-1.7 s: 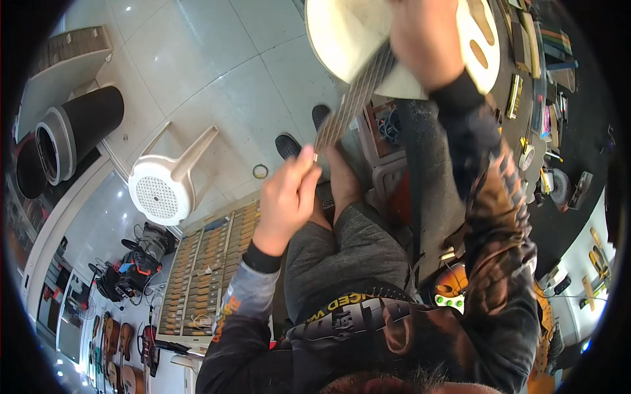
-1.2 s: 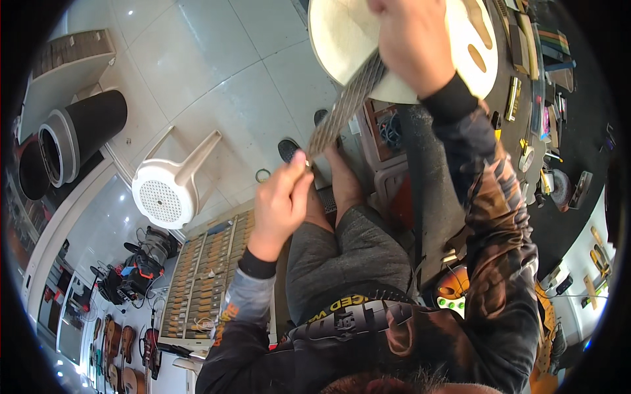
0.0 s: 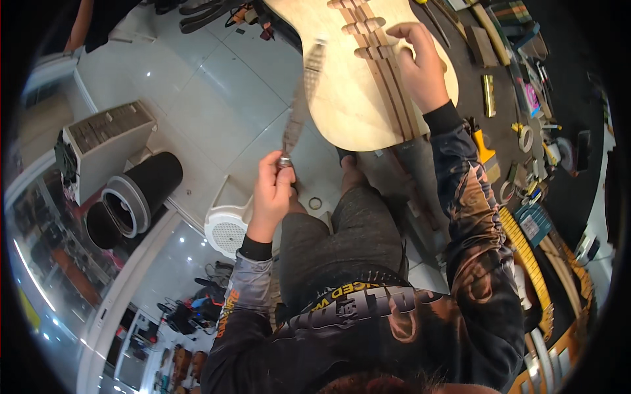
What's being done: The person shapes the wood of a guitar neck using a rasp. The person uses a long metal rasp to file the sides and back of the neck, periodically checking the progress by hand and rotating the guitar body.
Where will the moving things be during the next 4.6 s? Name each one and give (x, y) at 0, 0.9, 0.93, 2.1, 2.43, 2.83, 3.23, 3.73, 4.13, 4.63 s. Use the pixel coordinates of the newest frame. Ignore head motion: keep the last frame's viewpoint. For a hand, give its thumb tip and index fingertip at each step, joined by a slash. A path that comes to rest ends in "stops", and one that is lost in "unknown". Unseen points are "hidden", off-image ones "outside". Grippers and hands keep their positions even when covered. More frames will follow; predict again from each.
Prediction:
metal saw rasp with wooden handle: (300, 110) (333, 142) (334, 143) (307, 70) (347, 132) (349, 147) (333, 110) (355, 126) (357, 118) (350, 121)
left hand: (283, 168)/(280, 154) (310, 170)/(312, 152) (308, 174)/(311, 156) (314, 118)/(303, 109) (326, 179)/(318, 164) (335, 195)/(329, 179) (330, 169)/(323, 154) (345, 180)/(336, 165) (350, 173)/(340, 156) (347, 173)/(336, 156)
right hand: (407, 49)/(395, 32) (377, 80)/(365, 47) (378, 80)/(366, 48) (446, 77)/(455, 62) (397, 64)/(401, 35) (365, 69)/(343, 53) (380, 20)/outside (364, 58)/(352, 35) (368, 42)/(343, 18) (357, 39)/(333, 18)

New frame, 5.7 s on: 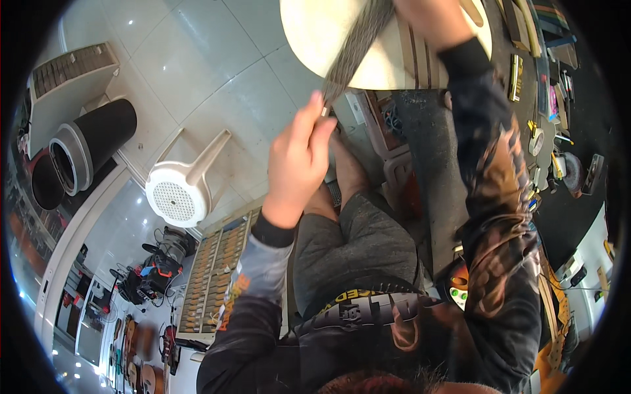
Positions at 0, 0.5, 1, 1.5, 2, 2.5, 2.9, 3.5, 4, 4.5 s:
metal saw rasp with wooden handle: (352, 54) (342, 38) (338, 77) (345, 94) (354, 68) (365, 40) (366, 47) (358, 104) (339, 80) (320, 37)
left hand: (327, 133)/(316, 106) (324, 118)/(316, 94) (316, 142)/(306, 120) (323, 153)/(313, 130) (331, 144)/(323, 120) (343, 124)/(333, 99) (343, 126)/(334, 100) (334, 165)/(325, 143) (317, 145)/(310, 124) (302, 120)/(294, 99)
right hand: outside outside outside outside outside outside outside (386, 1)/outside outside outside

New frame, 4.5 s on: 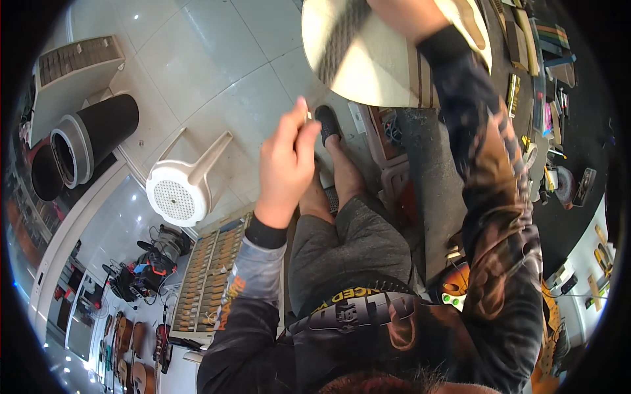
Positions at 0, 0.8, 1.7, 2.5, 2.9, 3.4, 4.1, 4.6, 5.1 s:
metal saw rasp with wooden handle: (333, 54) (332, 79) (181, 101) (198, 201) (201, 220) (214, 216) (232, 215) (225, 205) (200, 184)
left hand: (309, 130)/(303, 109) (317, 147)/(307, 125) (206, 143)/(205, 136) (218, 230)/(219, 224) (224, 245)/(223, 239) (236, 245)/(233, 239) (253, 246)/(247, 241) (244, 239)/(238, 233) (218, 213)/(219, 207)
right hand: outside outside (306, 149)/(279, 132) (308, 130)/(293, 103) (345, 117)/(318, 84) (333, 140)/(308, 111) (338, 121)/(318, 85) (343, 105)/(319, 69) (322, 103)/(324, 87)

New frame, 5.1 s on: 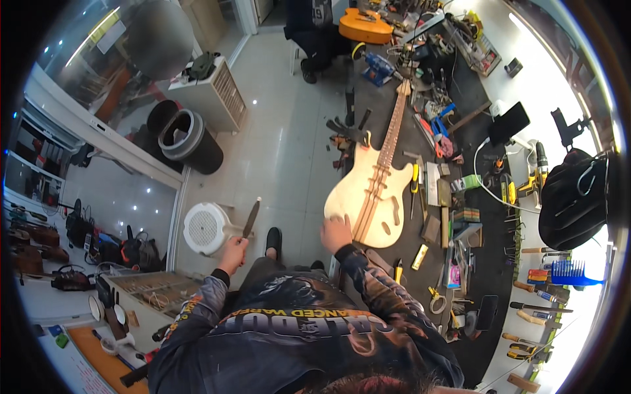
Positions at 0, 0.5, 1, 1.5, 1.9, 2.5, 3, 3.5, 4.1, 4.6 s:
metal saw rasp with wooden handle: (250, 222) (279, 180) (298, 171) (348, 210) (348, 233) (393, 313) (397, 315) (397, 270) (281, 184) (257, 131)
long metal ruler: hidden hidden hidden hidden hidden hidden hidden hidden (333, 120) (308, 73)
left hand: (246, 239)/(245, 240) (265, 192)/(264, 196) (274, 191)/(274, 189) (320, 211)/(322, 207) (318, 239)/(322, 236) (359, 305)/(365, 304) (359, 307)/(366, 305) (367, 280)/(367, 276) (264, 211)/(263, 207) (245, 161)/(243, 157)
right hand: (323, 228)/(328, 224) (332, 243)/(332, 238) (310, 279)/(315, 273) outside outside outside unknown

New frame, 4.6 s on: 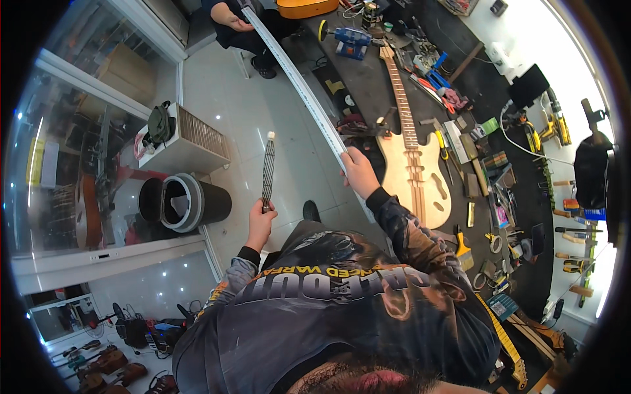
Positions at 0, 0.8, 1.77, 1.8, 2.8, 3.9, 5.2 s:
metal saw rasp with wooden handle: (268, 175) (283, 151) (375, 210) (378, 211) (404, 220) (407, 217) (406, 228)
left hand: (275, 212)/(271, 209) (289, 186)/(286, 182) (374, 248)/(365, 236) (377, 248)/(368, 235) (390, 252)/(390, 239) (394, 249)/(394, 235) (394, 255)/(393, 241)
right hand: (343, 153)/(341, 161) (369, 148)/(359, 145) (435, 195)/(430, 192) (433, 192)/(428, 189) (414, 179)/(409, 165) (420, 177)/(419, 160) (417, 187)/(415, 170)

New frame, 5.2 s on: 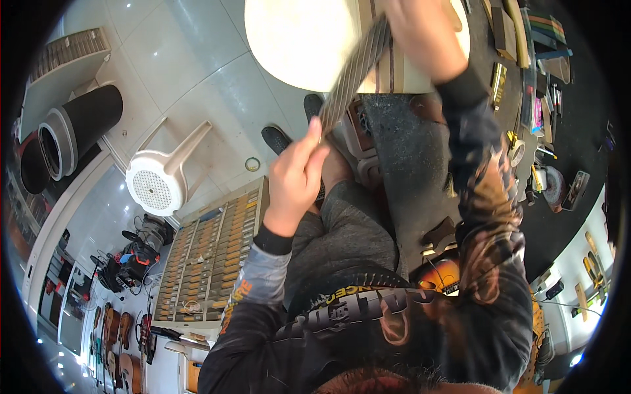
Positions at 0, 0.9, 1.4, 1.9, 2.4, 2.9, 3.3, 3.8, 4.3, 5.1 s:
metal saw rasp with wooden handle: (346, 84) (314, 94) (307, 47) (303, 44) (317, 93) (309, 79) (293, 75) (294, 33) (297, 53) (313, 74)
left hand: (323, 145)/(317, 115) (293, 150)/(286, 124) (288, 121)/(280, 91) (294, 119)/(284, 89) (298, 151)/(290, 125) (290, 142)/(284, 116) (279, 140)/(272, 112) (284, 105)/(274, 73) (287, 123)/(276, 93) (303, 138)/(291, 108)

